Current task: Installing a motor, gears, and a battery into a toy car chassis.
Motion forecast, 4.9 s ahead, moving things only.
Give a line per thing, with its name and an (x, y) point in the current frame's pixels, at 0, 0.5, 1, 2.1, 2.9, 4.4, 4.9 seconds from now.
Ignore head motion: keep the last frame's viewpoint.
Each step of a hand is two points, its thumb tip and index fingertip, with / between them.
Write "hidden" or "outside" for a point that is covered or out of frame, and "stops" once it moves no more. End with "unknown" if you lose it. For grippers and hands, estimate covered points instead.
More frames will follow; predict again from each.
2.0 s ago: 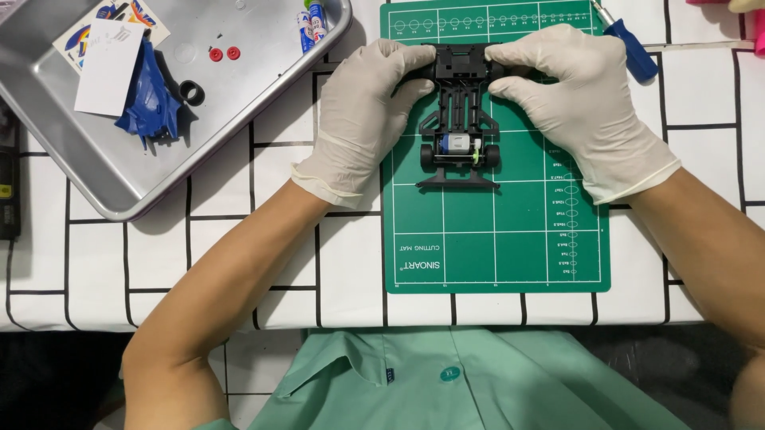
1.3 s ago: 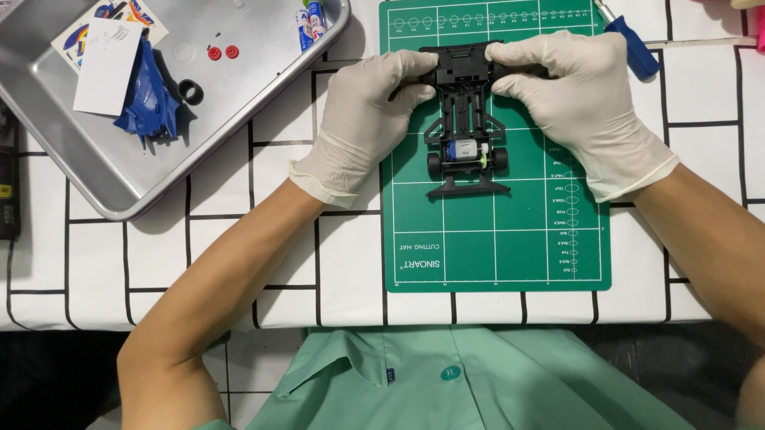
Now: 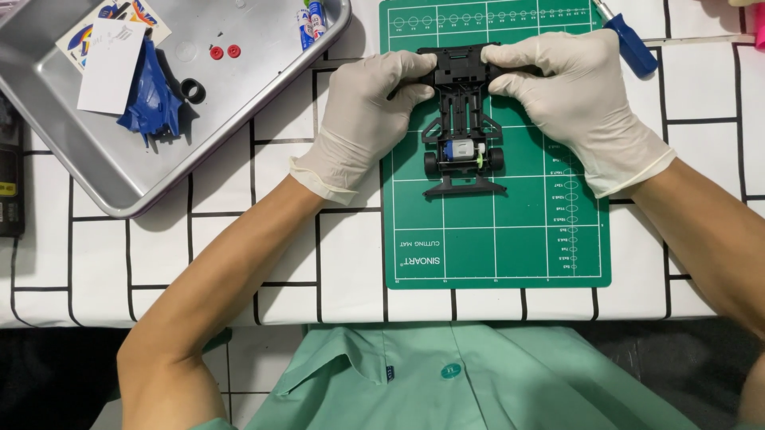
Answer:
black rubber tire: (192, 91) (192, 91) (192, 91) (192, 91) hidden (412, 73) (424, 74)
left hand: (428, 85)/(427, 64) (429, 88)/(430, 57) (429, 81)/(425, 51) (432, 86)/(428, 60) (206, 33)/(197, 49) (414, 87)/(421, 57) (425, 87)/(425, 56)
right hand: (487, 79)/(493, 51) (488, 82)/(494, 50) (486, 84)/(496, 52) (493, 76)/(497, 50) (490, 80)/(499, 49) (465, 78)/(467, 51) (443, 83)/(442, 52)

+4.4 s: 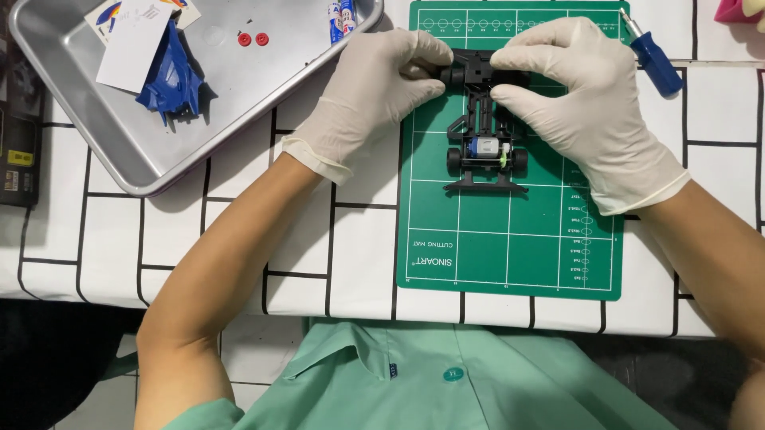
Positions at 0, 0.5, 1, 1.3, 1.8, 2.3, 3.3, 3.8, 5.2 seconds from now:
black rubber tire: (443, 74) (455, 77) (459, 73) (459, 73) (460, 80) (462, 84) (467, 79) stops
left hand: (440, 89)/(450, 59) (452, 90)/(455, 59) (455, 87)/(461, 55) (458, 89)/(461, 59) (461, 98)/(458, 66) (458, 98)/(457, 81) (462, 93)/(463, 63) (460, 96)/(463, 75) (460, 97)/(459, 77)
right hand: (493, 84)/(498, 57) (470, 87)/(472, 56) (470, 77)/(475, 59) (470, 77)/(472, 62) (468, 85)/(469, 69) (467, 88)/(471, 73) (531, 94)/(536, 64) (528, 87)/(534, 64) (524, 88)/(533, 64)

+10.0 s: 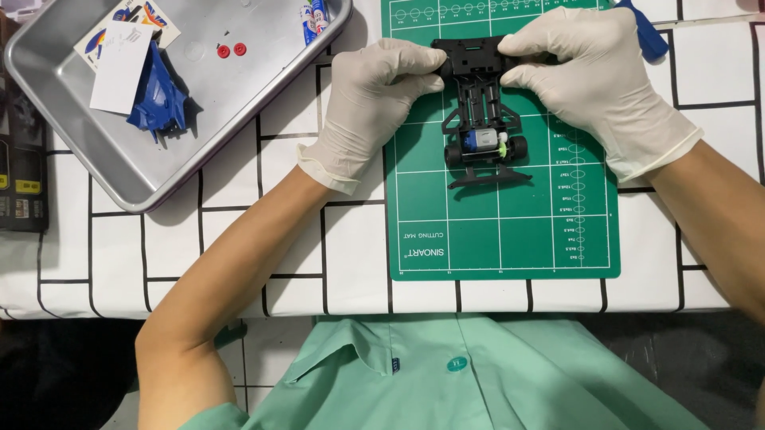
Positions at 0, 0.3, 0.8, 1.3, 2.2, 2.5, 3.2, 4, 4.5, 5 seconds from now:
blue and white AA battery: (308, 25) (308, 25) (308, 25) (308, 25) hidden hidden outside (386, 27) (464, 56) (472, 92)
left hand: (440, 80)/(437, 63) (443, 76)/(438, 58) (438, 71)/(436, 44) (431, 80)/(417, 47) outside/(307, 4) (329, 5)/(299, 12) (321, 12)/(306, 12) unknown
right hand: (495, 72)/(506, 46) (496, 71)/(507, 45) (497, 70)/(506, 33) (492, 76)/(523, 26) (498, 61)/(504, 46) (509, 43)/(514, 27) (511, 39)/(513, 24) (524, 25)/(523, 20) (486, 79)/(494, 51) (491, 96)/(484, 70)

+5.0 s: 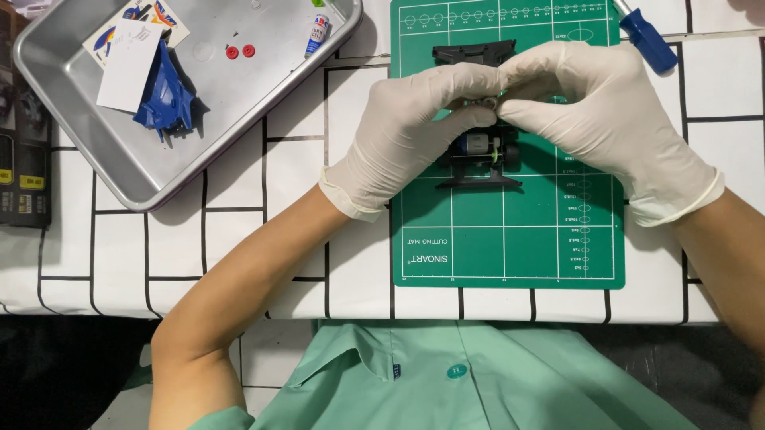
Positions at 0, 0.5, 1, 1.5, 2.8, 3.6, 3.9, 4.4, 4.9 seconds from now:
black toy car chassis: (477, 129) (477, 129) (473, 112) (479, 115) stops
left hand: (492, 117)/(497, 82) (494, 133)/(499, 88) (450, 77)/(463, 24) (462, 87)/(465, 33) (469, 99)/(467, 37) (470, 101)/(467, 38) (466, 101)/(467, 43) (483, 137)/(473, 115) (490, 143)/(493, 130)
right hand: (500, 107)/(494, 81) (502, 117)/(478, 84) (490, 129)/(477, 83) (501, 127)/(492, 67) (497, 122)/(480, 115) (499, 111)/(477, 107) (491, 114)/(495, 110) (499, 104)/(504, 102) (494, 105)/(504, 110)

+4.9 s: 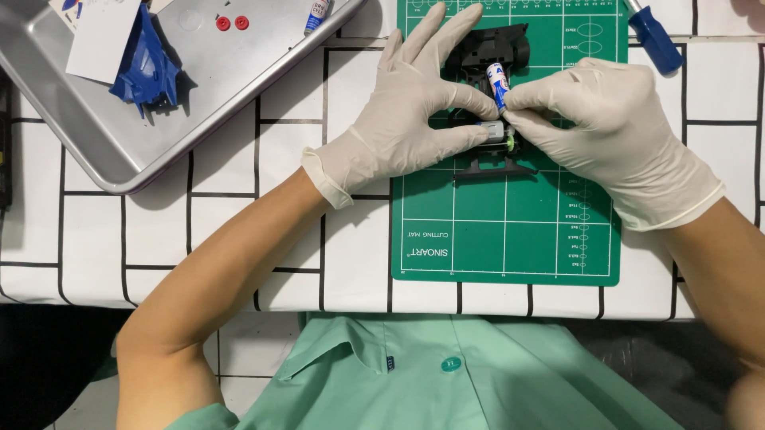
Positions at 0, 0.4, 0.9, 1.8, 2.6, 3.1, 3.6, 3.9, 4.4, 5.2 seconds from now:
blue and white AA battery: (318, 14) (318, 14) (318, 14) hidden (325, 7) (457, 57) (470, 72) (476, 80) (486, 92) (478, 83)
left hand: (498, 136)/(501, 123) (493, 141)/(489, 128) (491, 150)/(482, 70) outside/(351, 30) outside/(363, 11) (474, 70)/(480, 47) (477, 104)/(492, 87) (484, 95)/(472, 97) (486, 111)/(489, 71) (487, 121)/(476, 40)
right hand: (503, 97)/(513, 102) (504, 113)/(509, 111) (501, 112)/(498, 109) (504, 85)/(506, 89) (529, 67)/(528, 71) (530, 69)/(530, 62) (516, 84)/(510, 72) (518, 85)/(511, 59) (520, 83)/(510, 56) (482, 100)/(492, 68)

